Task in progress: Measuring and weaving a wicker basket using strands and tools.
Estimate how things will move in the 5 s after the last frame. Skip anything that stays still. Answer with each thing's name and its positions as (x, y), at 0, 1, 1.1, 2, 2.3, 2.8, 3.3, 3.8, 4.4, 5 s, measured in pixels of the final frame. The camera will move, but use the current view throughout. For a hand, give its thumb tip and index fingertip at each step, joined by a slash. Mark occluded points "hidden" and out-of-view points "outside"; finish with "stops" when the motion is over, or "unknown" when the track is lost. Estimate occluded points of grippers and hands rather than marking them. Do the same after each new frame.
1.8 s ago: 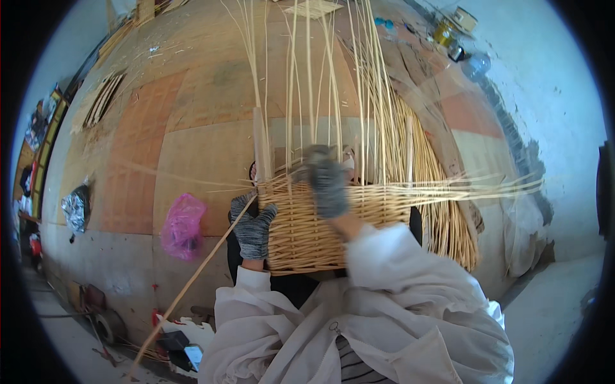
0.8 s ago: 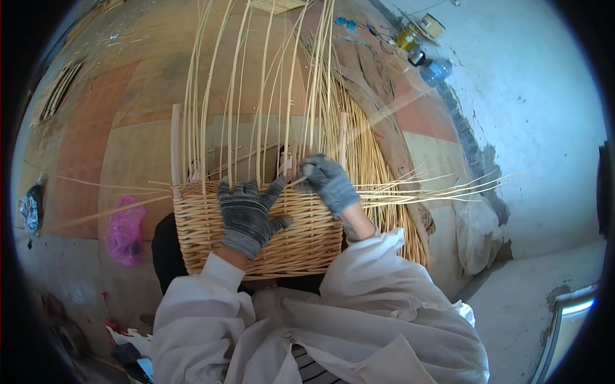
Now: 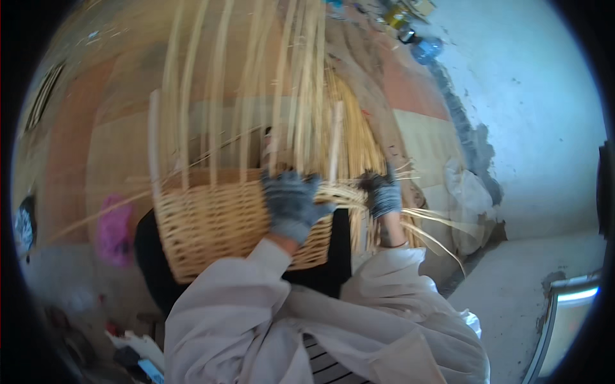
woven wicker basket: (245, 228) (230, 223) (232, 224) (241, 222) (243, 220) (246, 220) (233, 222) (222, 225) (224, 219) (249, 215)
thin wicker strand: hidden (185, 197) (179, 194) (298, 155) (259, 167) (311, 160) hidden hidden hidden hidden
long wicker strand: (106, 211) (106, 211) (106, 211) (106, 211) (106, 211) (106, 211) (106, 211) (96, 196) (95, 194) (77, 201)
left hand: (333, 210)/(315, 181) (165, 193)/(157, 176) (176, 185)/(171, 166) (191, 138)/(178, 136) (198, 140)/(182, 129) (275, 174)/(252, 140) (283, 208)/(269, 182) (177, 201)/(177, 167) (171, 193)/(153, 175) (154, 206)/(154, 192)
right hand: (368, 176)/(382, 157) (216, 172)/(217, 173) (223, 172)/(223, 171) (268, 159)/(260, 152) (263, 155)/(257, 150) (312, 149)/(322, 127) (326, 161)/(334, 141) (213, 176)/(208, 182) (218, 194)/(207, 173) (128, 200)/(128, 194)

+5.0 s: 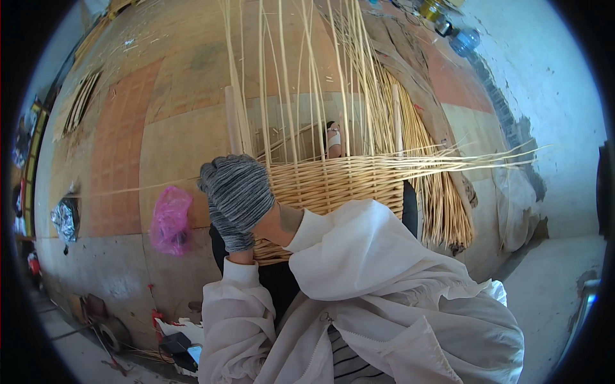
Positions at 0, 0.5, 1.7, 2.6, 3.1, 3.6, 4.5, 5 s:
woven wicker basket: (322, 202) (319, 205) (325, 200) (315, 207) (312, 214) (309, 207) (324, 205) (319, 201)
long wicker strand: (149, 187) (226, 217) (331, 114) hidden hidden hidden hidden hidden
left hand: (224, 195)/(224, 182) (235, 185)/(223, 176) (331, 184)/(309, 160) (240, 192)/(227, 181) (248, 193)/(233, 179) (249, 188)/(232, 173) (272, 160)/(271, 159) (319, 182)/(298, 161)
right hand: (209, 186)/(209, 180) (229, 259)/(215, 238) (329, 118)/(326, 94) (272, 164)/(269, 158) (268, 161)/(269, 160) (288, 175)/(268, 169) (317, 124)/(314, 120) (334, 176)/(317, 161)

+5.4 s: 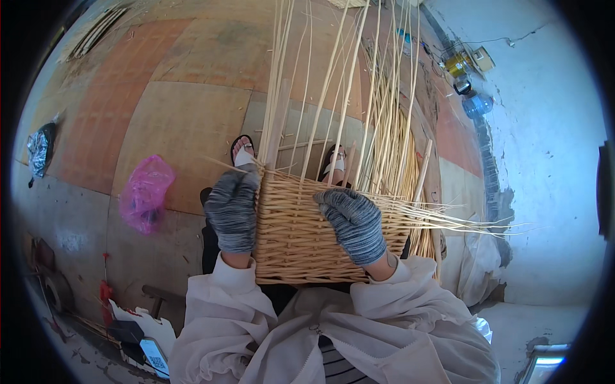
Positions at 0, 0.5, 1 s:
woven wicker basket: (327, 232) (327, 218) (347, 222)
short wicker strand: (229, 166) (318, 173) hidden
left hand: (251, 181)/(249, 175) (283, 196)/(280, 175) (262, 189)/(255, 174)
right hand: (325, 209)/(321, 198) (303, 181)/(304, 171) (367, 227)/(372, 209)

